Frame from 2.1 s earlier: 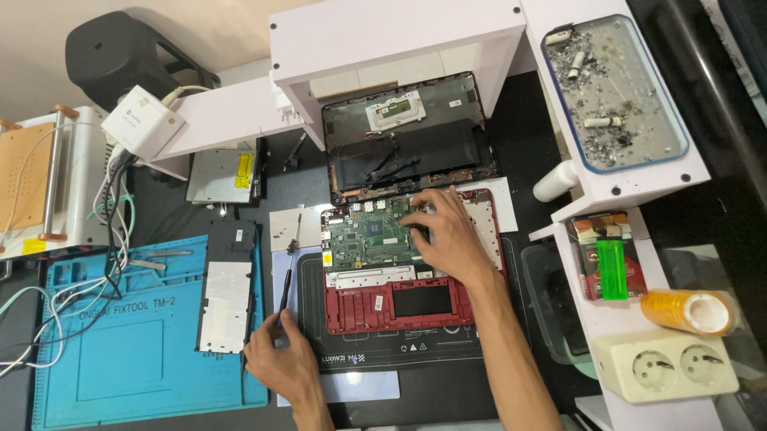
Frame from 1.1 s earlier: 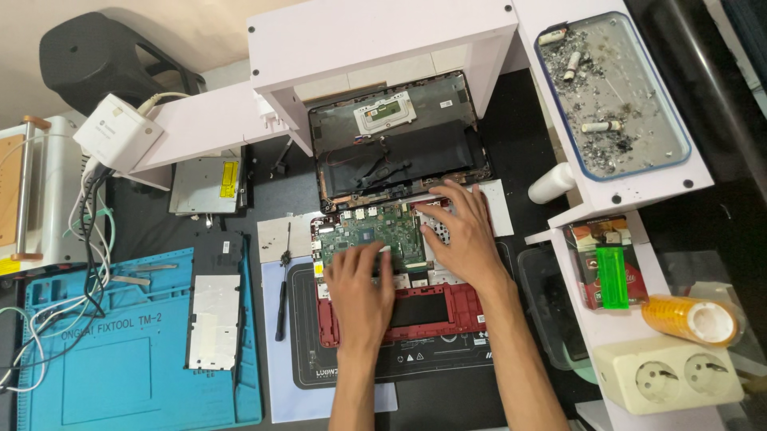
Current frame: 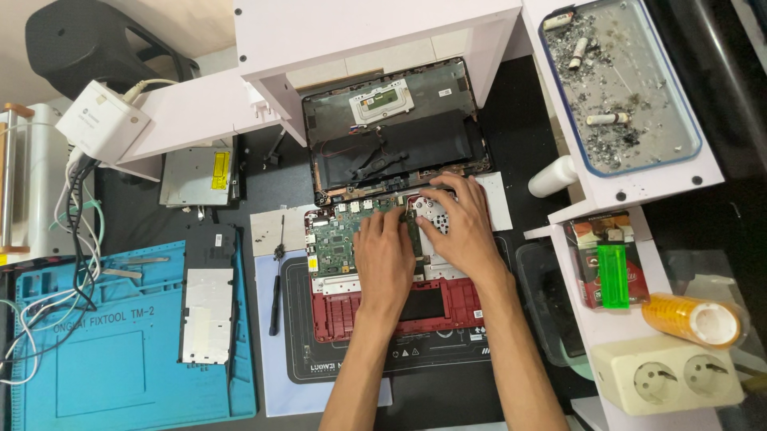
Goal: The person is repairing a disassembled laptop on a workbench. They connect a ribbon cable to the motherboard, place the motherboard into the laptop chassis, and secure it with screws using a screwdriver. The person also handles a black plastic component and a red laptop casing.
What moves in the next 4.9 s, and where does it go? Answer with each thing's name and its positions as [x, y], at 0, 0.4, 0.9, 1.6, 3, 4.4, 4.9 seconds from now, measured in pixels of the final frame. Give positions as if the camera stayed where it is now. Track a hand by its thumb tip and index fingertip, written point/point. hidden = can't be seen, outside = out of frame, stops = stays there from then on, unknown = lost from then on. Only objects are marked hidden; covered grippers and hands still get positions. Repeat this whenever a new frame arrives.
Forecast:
left hand: [401, 225]/[399, 209] [385, 212]/[388, 199] [406, 193]/[404, 180] [419, 196]/[426, 191] [415, 193]/[427, 186] [412, 184]/[413, 180] [398, 201]/[411, 192]
right hand: [419, 221]/[425, 192] [438, 212]/[445, 187] [445, 208]/[449, 185] [449, 206]/[446, 187] [454, 210]/[442, 192] [452, 209]/[436, 194] [454, 217]/[434, 193]

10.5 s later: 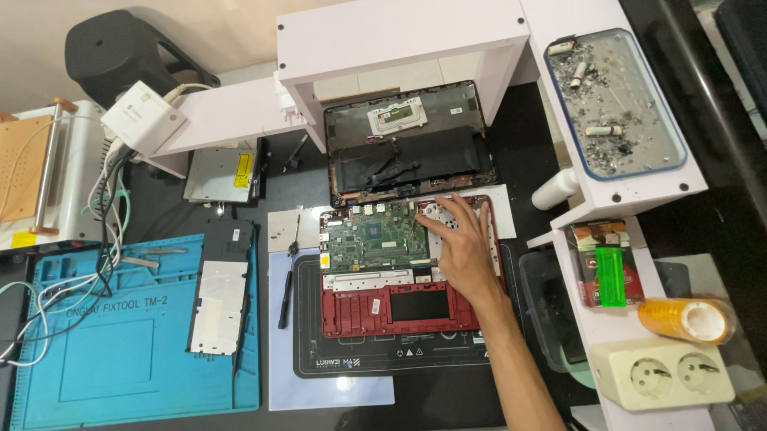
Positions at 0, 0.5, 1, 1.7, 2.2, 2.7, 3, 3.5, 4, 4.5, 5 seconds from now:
right hand: [452, 238]/[418, 219] [450, 239]/[422, 225] [451, 240]/[416, 219] [453, 245]/[422, 224] [440, 274]/[428, 261] [440, 274]/[433, 261] [440, 274]/[430, 262] [440, 274]/[434, 262] [439, 273]/[434, 259] [437, 275]/[434, 266] [434, 283]/[435, 273]

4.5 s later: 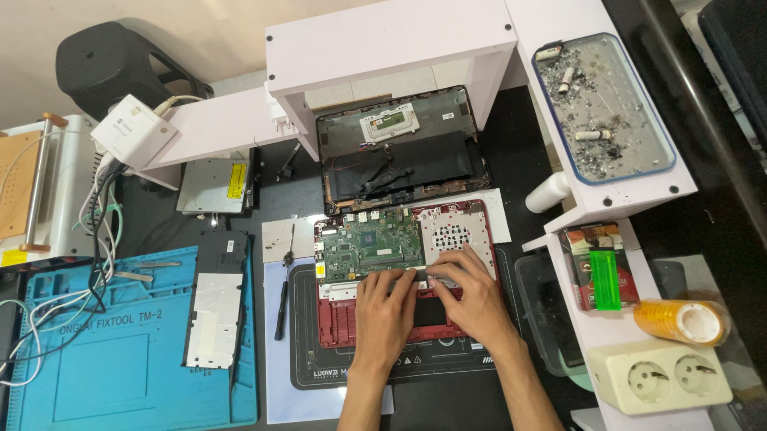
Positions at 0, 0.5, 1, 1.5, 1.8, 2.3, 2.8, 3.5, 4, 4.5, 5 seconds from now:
left hand: [412, 287]/[411, 270] [413, 289]/[406, 282] [412, 290]/[404, 279] [414, 290]/[404, 280] [413, 291]/[403, 279] [313, 291]/[301, 284] [283, 301]/[276, 295] [279, 291]/[273, 287] [266, 254]/[257, 246] [274, 246]/[272, 243] [282, 265]/[276, 258]

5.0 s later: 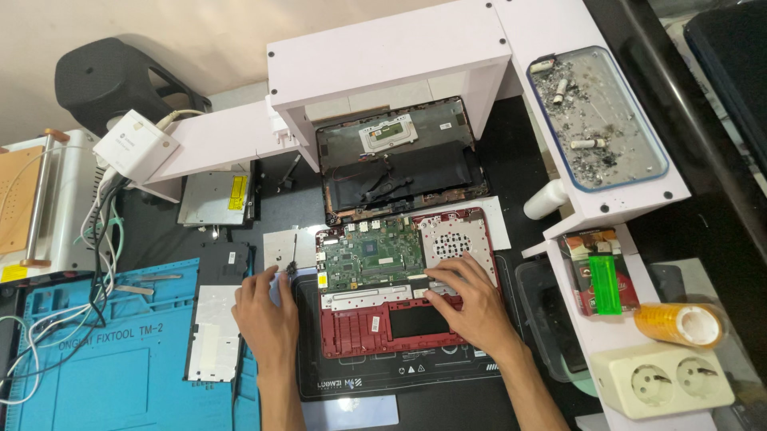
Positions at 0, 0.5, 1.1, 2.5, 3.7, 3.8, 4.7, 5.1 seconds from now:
left hand: [284, 276]/[277, 270] [292, 302]/[284, 293] [335, 304]/[326, 293] [338, 304]/[332, 291] [339, 304]/[332, 291] [342, 302]/[333, 291] [415, 302]/[406, 290] [415, 300]/[406, 290]

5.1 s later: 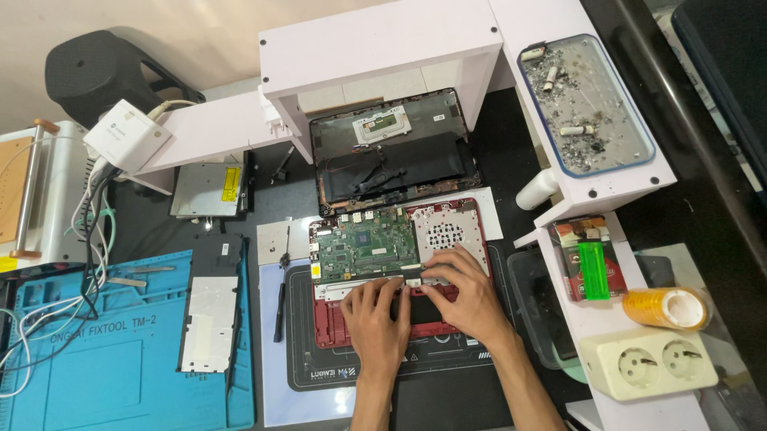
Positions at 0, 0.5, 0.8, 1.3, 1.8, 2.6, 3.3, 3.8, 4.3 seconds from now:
left hand: [406, 291]/[398, 280] [407, 292]/[398, 281] [406, 290]/[398, 281] [406, 290]/[398, 281] [391, 303]/[389, 289] [248, 336]/[198, 329] [269, 286]/[237, 268] [348, 209]/[341, 184] [365, 188]/[358, 166]
right hand: [424, 289]/[425, 276] [426, 288]/[425, 275] [424, 287]/[425, 274] [426, 288]/[425, 275] [424, 287]/[425, 272] [457, 282]/[458, 265] stops

